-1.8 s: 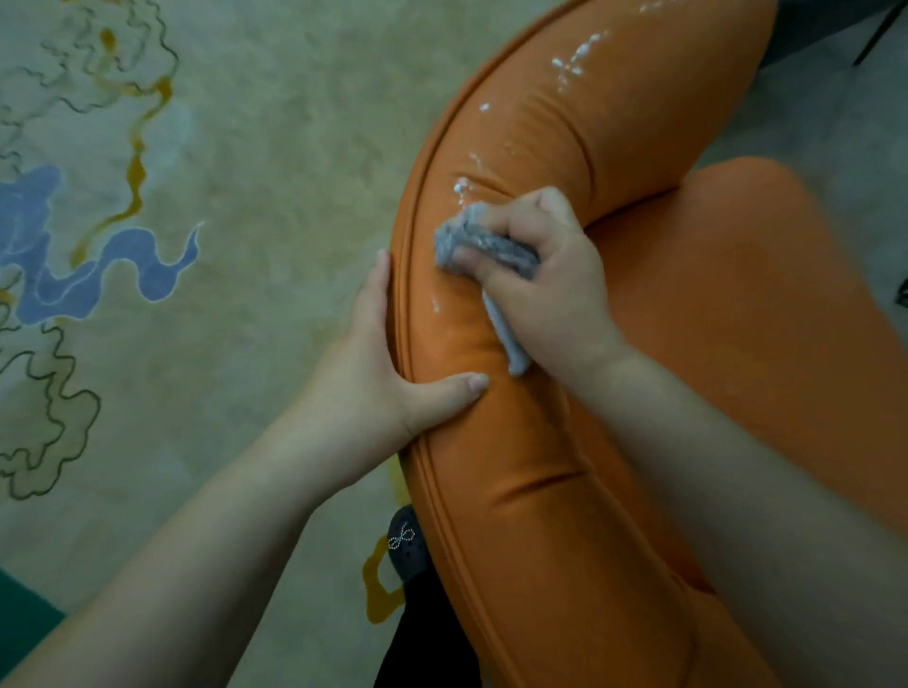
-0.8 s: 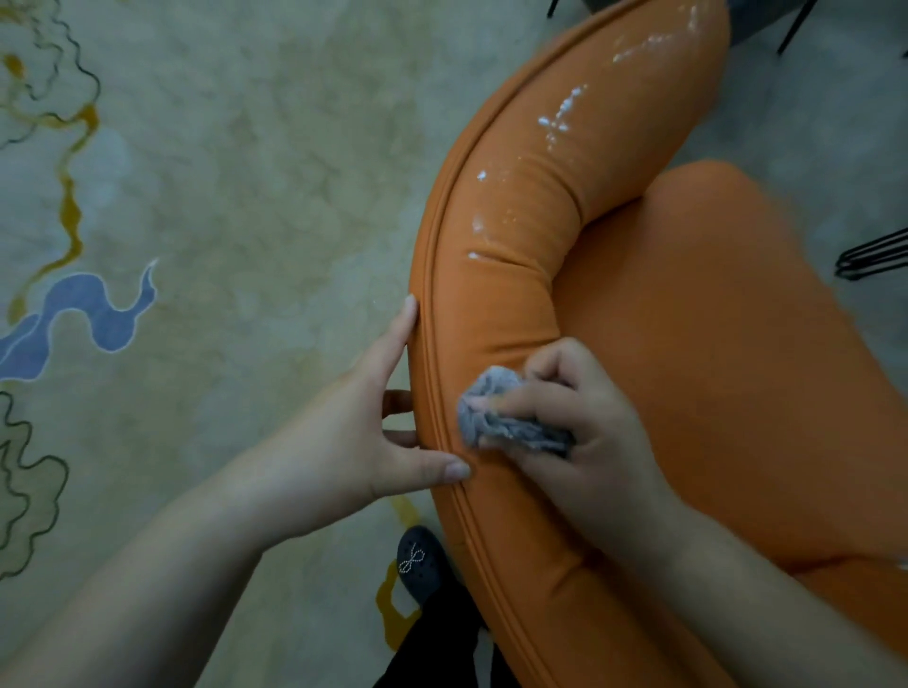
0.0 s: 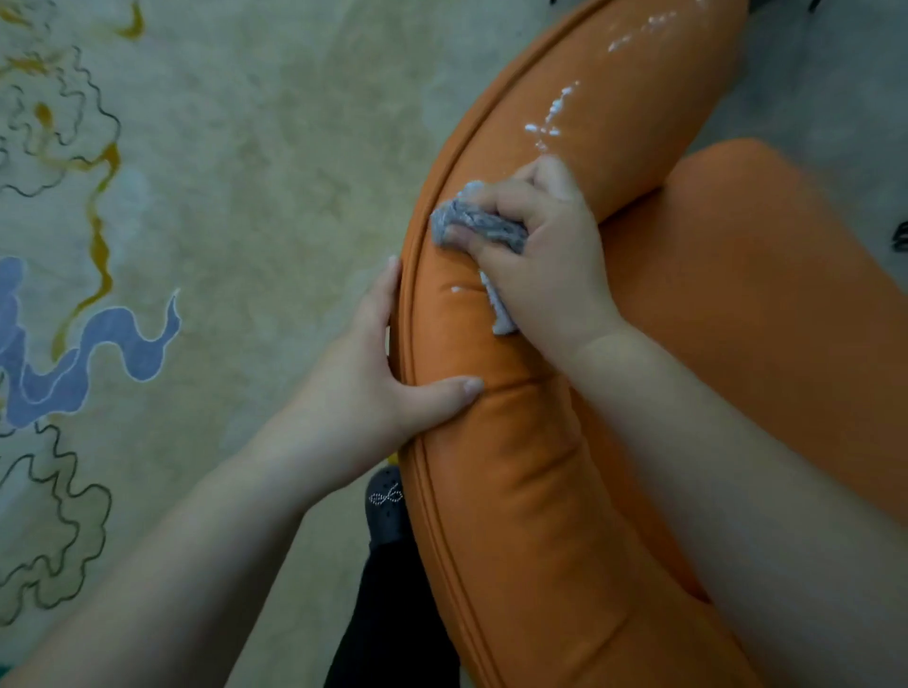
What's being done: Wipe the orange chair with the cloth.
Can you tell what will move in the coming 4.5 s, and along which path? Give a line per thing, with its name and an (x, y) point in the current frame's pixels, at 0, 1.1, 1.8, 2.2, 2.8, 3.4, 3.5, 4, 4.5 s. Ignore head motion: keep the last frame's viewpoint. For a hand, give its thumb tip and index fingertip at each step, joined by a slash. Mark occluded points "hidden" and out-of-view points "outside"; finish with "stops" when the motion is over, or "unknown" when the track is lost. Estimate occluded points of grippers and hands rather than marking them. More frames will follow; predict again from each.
gray cleaning cloth: (475, 227) (491, 179) (570, 111) (626, 45) outside outside outside (711, 29) (652, 25)
left hand: (495, 388)/(400, 241) (458, 234)/(462, 106) (540, 122)/(543, 35) (596, 52)/outside (622, 5)/outside (622, 33)/outside (625, 32)/outside (632, 24)/outside (583, 29)/outside
right hand: (448, 229)/(460, 213) (465, 177)/(476, 159) (548, 105)/(563, 89) (602, 45)/(626, 23) outside outside outside (705, 6)/outside (637, 8)/outside

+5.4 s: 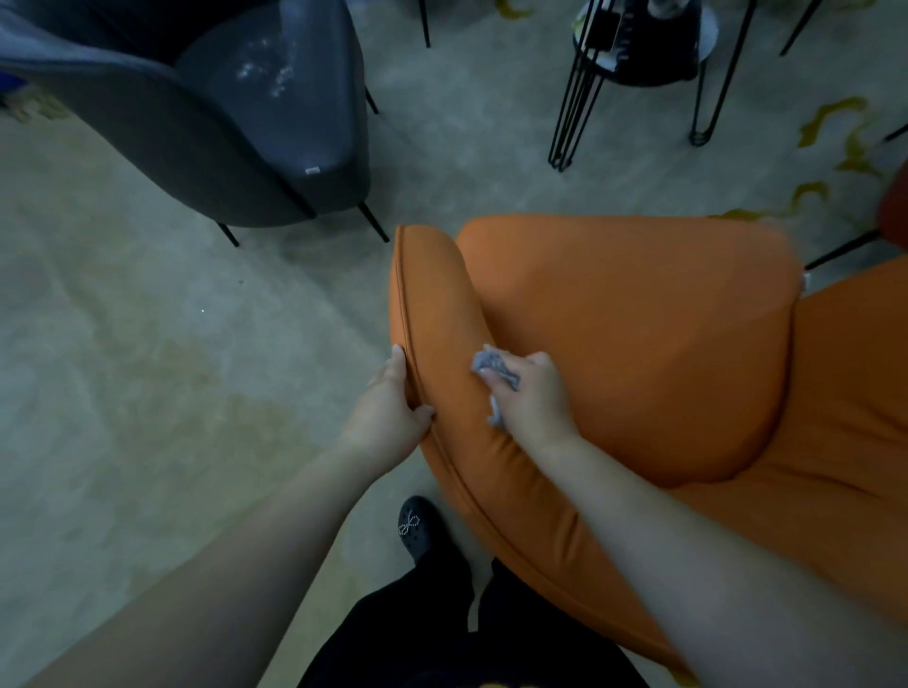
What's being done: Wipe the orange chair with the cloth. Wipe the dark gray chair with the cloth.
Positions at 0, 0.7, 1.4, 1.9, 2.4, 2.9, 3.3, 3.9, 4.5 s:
gray cleaning cloth: (494, 370) (522, 354) (294, 195) (230, 92) outside outside outside outside outside
left hand: (428, 404)/(391, 338) (410, 384)/(380, 327) (170, 264)/(165, 223) (127, 186)/(123, 151) (156, 66)/(150, 32) (179, 2)/outside outside outside (232, 23)/(196, 26)
right hand: (485, 369)/(487, 350) (512, 340)/(511, 331) (276, 180)/(286, 186) (226, 85)/(224, 98) outside outside outside outside outside

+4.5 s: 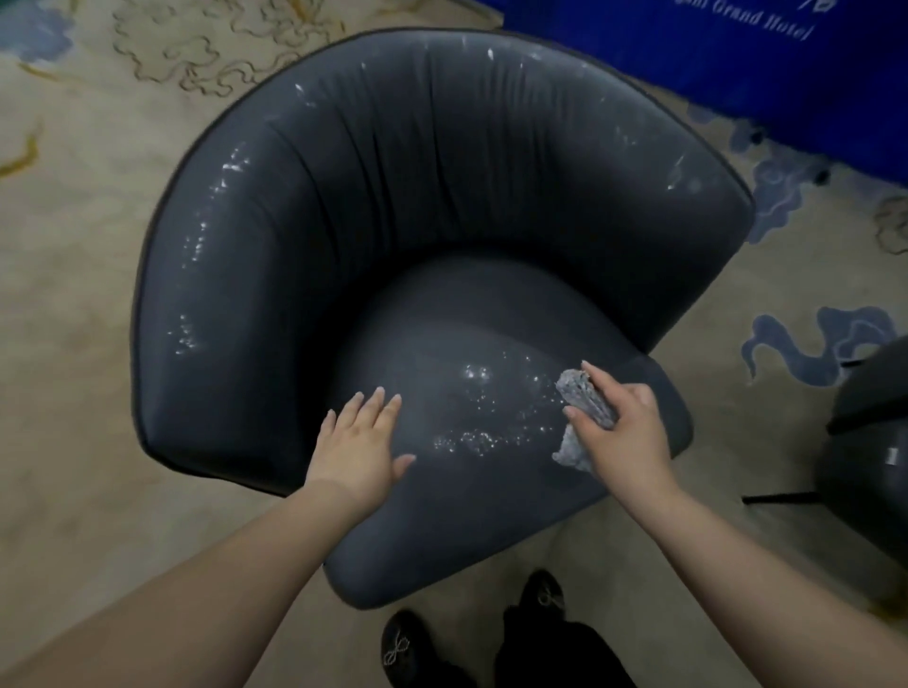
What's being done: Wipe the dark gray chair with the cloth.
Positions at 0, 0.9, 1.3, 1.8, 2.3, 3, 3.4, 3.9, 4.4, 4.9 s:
gray cleaning cloth: (580, 407) (490, 348) (479, 349) (447, 385) (507, 348) (472, 391) (461, 389) (454, 385) (453, 368) (438, 370)
left hand: (412, 446)/(393, 385) (410, 410)/(414, 356) (411, 409)/(414, 356) (411, 410)/(413, 356) (409, 410)/(411, 355) (440, 383)/(439, 380) (432, 384)/(430, 380) (426, 401)/(432, 397) (429, 364)/(425, 367) (411, 406)/(404, 375)
right hand: (569, 405)/(584, 361) (481, 356)/(488, 329) (478, 351)/(475, 334) (445, 386)/(437, 370) (505, 349)/(497, 334) (465, 384)/(460, 364) (476, 365)/(473, 366) (484, 385)/(479, 389) (471, 355)/(472, 343) (435, 383)/(425, 351)

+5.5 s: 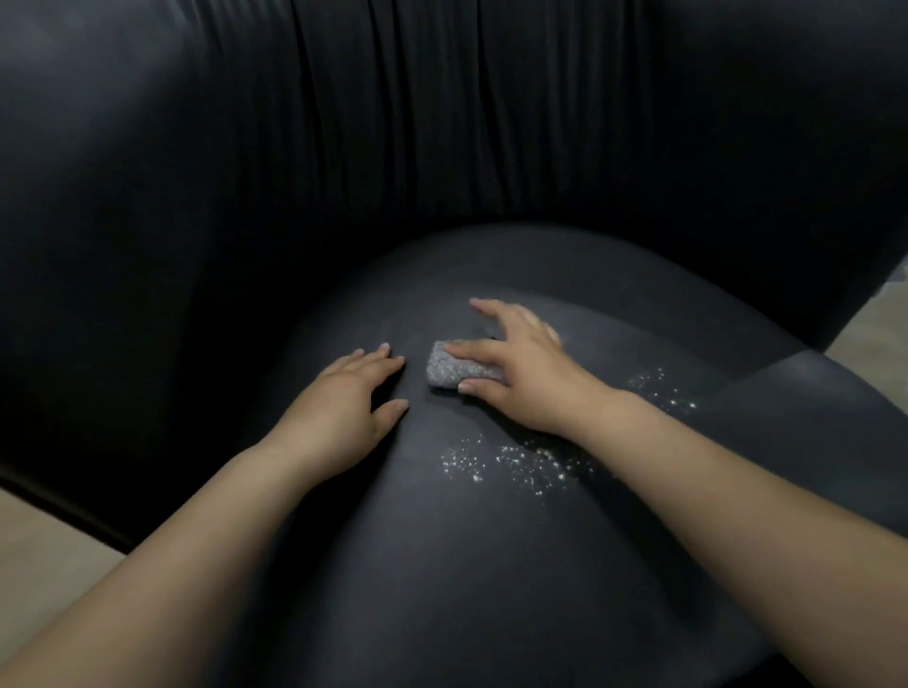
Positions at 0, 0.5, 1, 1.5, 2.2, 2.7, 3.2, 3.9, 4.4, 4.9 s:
gray cleaning cloth: (463, 366) (471, 377) (430, 405) (471, 430) (551, 430) (582, 405) (658, 340) (622, 320) (709, 290) (673, 263)
left hand: (407, 396)/(405, 342) (405, 397)/(401, 344) (387, 426)/(394, 369) (399, 442)/(397, 380) (470, 446)/(471, 382) (500, 430)/(494, 364) (516, 419)/(503, 346) (525, 405)/(510, 330) (530, 405)/(514, 325) (533, 405)/(522, 326)
right hand: (461, 376)/(448, 336) (468, 397)/(461, 358) (434, 432)/(422, 381) (481, 445)/(452, 410) (560, 454)/(532, 411) (584, 429)/(570, 385) (655, 358)/(653, 317) (620, 331)/(614, 298) (727, 278)/(744, 285) (678, 264)/(687, 254)

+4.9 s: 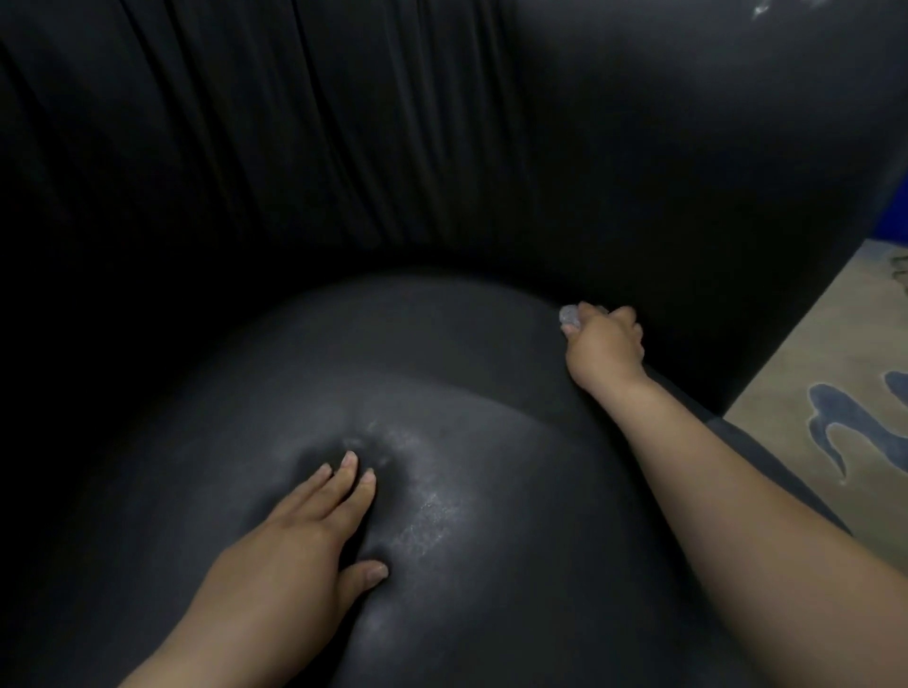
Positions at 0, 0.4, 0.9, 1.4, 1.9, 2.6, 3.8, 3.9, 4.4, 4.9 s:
gray cleaning cloth: (572, 316) (551, 305) (536, 299) (434, 336) (427, 417) (440, 421) (507, 447) (507, 429) hidden hidden
left hand: (397, 544)/(381, 437) (397, 544)/(384, 440) (396, 542)/(382, 441) (396, 539)/(380, 440) (394, 534)/(378, 439) (260, 587)/(242, 489) (136, 638)/(138, 508) (16, 648)/(58, 497) unknown
right hand: (575, 320)/(586, 304) (553, 308)/(564, 286) (538, 305)/(540, 281) (431, 348)/(422, 319) (423, 438)/(405, 396) (438, 437)/(435, 403) (500, 471)/(497, 390) (505, 459)/(501, 363) unknown

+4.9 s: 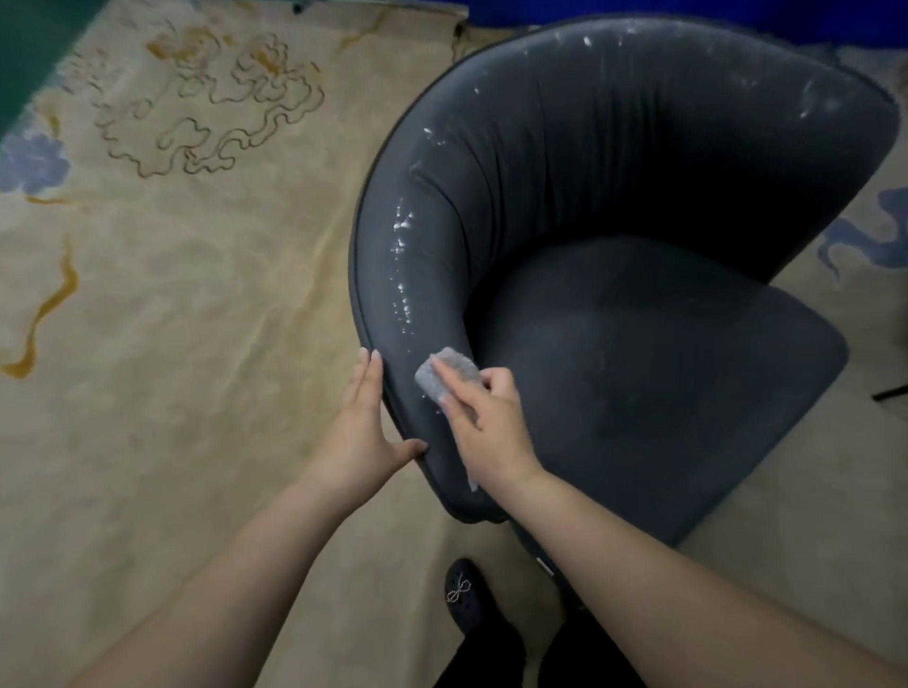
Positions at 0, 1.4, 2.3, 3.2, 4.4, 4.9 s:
gray cleaning cloth: (448, 379) (404, 279) (417, 200) (431, 143) (474, 73) (540, 41)
left hand: (426, 442)/(372, 347) (382, 327)/(357, 244) (373, 249)/(362, 172) (397, 174)/(406, 101) (441, 111)/(480, 47) (466, 89)/(505, 34)
right hand: (442, 394)/(432, 355) (398, 294)/(392, 263) (408, 213)/(415, 179) (423, 153)/(435, 123) (463, 81)/(482, 56) (531, 44)/(551, 24)

